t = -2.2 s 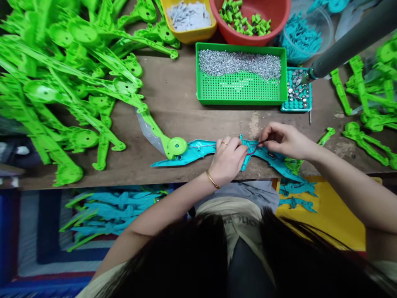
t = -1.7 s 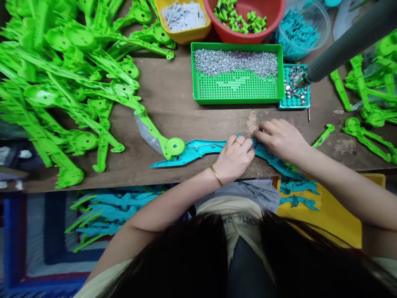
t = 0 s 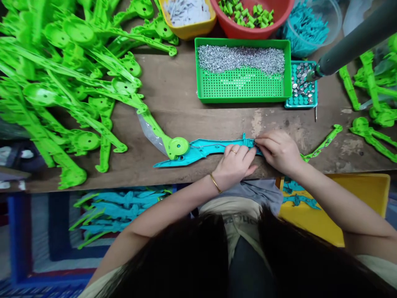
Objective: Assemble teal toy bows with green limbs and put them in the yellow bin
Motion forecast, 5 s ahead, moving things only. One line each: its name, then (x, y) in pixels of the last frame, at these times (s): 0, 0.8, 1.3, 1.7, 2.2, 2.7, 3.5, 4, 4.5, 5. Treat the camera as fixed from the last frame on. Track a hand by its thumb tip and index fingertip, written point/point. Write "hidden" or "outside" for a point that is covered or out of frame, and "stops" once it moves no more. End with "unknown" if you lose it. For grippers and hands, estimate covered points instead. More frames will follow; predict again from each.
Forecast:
left hand: (256, 165)/(254, 149) (256, 157)/(253, 146) (256, 163)/(252, 150) (253, 161)/(251, 147) (259, 157)/(259, 139) (259, 158)/(259, 140) (258, 157)/(258, 140) (259, 157)/(263, 142) (263, 160)/(267, 141) (268, 158)/(273, 136)
right hand: (259, 146)/(254, 143) (257, 141)/(254, 139) (264, 137)/(259, 134) (257, 142)/(256, 132) (266, 142)/(263, 140) (265, 139)/(262, 139) (272, 164)/(271, 151) (274, 165)/(272, 153) (282, 150)/(277, 148) (284, 152)/(280, 152)

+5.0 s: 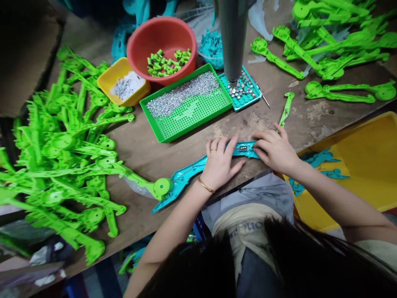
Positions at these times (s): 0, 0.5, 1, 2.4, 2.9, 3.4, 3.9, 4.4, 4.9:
translucent plastic blade: hidden hidden hidden (349, 96) (305, 118) (293, 122) (274, 122) (276, 120) (301, 119)
left hand: (244, 161)/(239, 140) (241, 159)/(238, 145) (240, 159)/(235, 147) (256, 150)/(254, 144) (266, 144)/(265, 141) (262, 140)/(260, 143) (263, 140)/(261, 143) (273, 149)/(266, 141) (274, 149)/(265, 139)
right hand: (255, 148)/(254, 149) (246, 149)/(243, 147) (244, 152)/(242, 145) (340, 99)/(348, 84) (298, 120)/(301, 119) (292, 118)/(294, 119) (273, 133)/(273, 129) (277, 128)/(278, 124) (299, 112)/(297, 117)

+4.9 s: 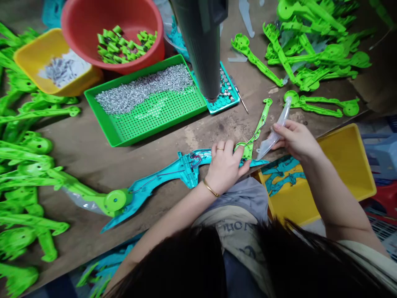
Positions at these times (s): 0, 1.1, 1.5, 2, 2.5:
translucent plastic blade: (275, 132) (263, 134) (261, 133) (260, 133) (258, 139)
left hand: (249, 160)/(242, 148) (254, 169)/(242, 148) (252, 169)/(252, 146) (251, 167)/(251, 148) (247, 172)/(249, 152)
right hand: (273, 126)/(273, 129) (265, 126)/(269, 138) (264, 127)/(268, 139) (262, 126)/(272, 135) (267, 106)/(267, 104)

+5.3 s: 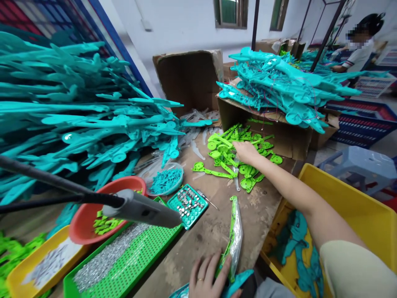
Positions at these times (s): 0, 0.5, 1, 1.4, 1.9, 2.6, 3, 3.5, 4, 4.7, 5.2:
teal bow half with wiring and green limbs: (181, 293) (183, 290) outside outside outside outside outside outside outside outside outside
green limb half with exposed inner ribs: (232, 234) (232, 232) (230, 238) (228, 244) (225, 245) (222, 235) (222, 235) hidden hidden hidden hidden
translucent plastic blade: (237, 237) (237, 234) (237, 238) (237, 242) (235, 241) (235, 241) (234, 236) (233, 230) (241, 235) (244, 227) (244, 235)
green limb cover with round hub: hidden hidden hidden (247, 177) (252, 255) (237, 237) (234, 237) (232, 237) (237, 231) (239, 223) (241, 223)
right hand: (233, 155)/(233, 147) (242, 141)/(244, 138) (247, 140)/(248, 137) (246, 179)/(239, 178) outside/(229, 285) (234, 284)/(223, 248) (233, 290)/(220, 256) (236, 292)/(219, 261) (236, 202)/(235, 192) (234, 202)/(237, 190) (233, 229)/(237, 224)

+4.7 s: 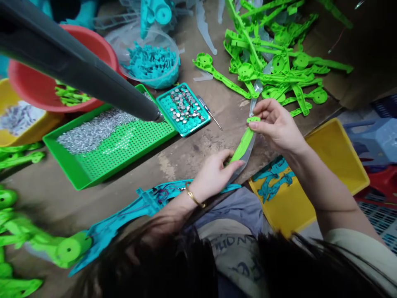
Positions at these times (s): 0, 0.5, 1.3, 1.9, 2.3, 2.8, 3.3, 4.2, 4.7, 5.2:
teal bow half with wiring and green limbs: (149, 201) (145, 201) (147, 203) (144, 203) (145, 200) (142, 200) (159, 201) (148, 212) (146, 212) (150, 209)
translucent plastic blade: (247, 152) (244, 160) (245, 161) (248, 156) (250, 153) (253, 148) (248, 152) (232, 173) (223, 170) (223, 170)
green limb cover with round hub: (242, 147) (239, 151) (237, 154) (236, 158) (240, 158) (240, 151) (241, 149) (223, 174) (213, 173) (213, 173)
left hand: (242, 162)/(239, 159) (240, 169)/(237, 167) (238, 170)/(239, 168) (230, 176)/(227, 176) (226, 178)/(221, 163) (222, 179)/(218, 169) (222, 180)/(219, 170) (110, 207)/(120, 200) (176, 207)/(178, 192) (183, 201)/(180, 187)
right hand: (249, 121)/(254, 110) (236, 151)/(239, 148) (250, 129)/(254, 133) (231, 175)/(230, 161) (228, 173)/(230, 161) (221, 179)/(224, 164) (218, 189)/(223, 169) (225, 140)/(228, 130) (196, 184)/(194, 181) (196, 192)/(191, 187)

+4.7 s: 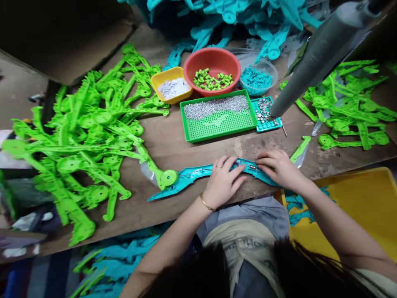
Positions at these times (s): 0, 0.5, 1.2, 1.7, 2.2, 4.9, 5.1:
right hand: (259, 166)/(254, 165) (259, 172)/(254, 167) (258, 181)/(254, 173) (262, 179)/(260, 172) (262, 172)/(264, 173) unknown

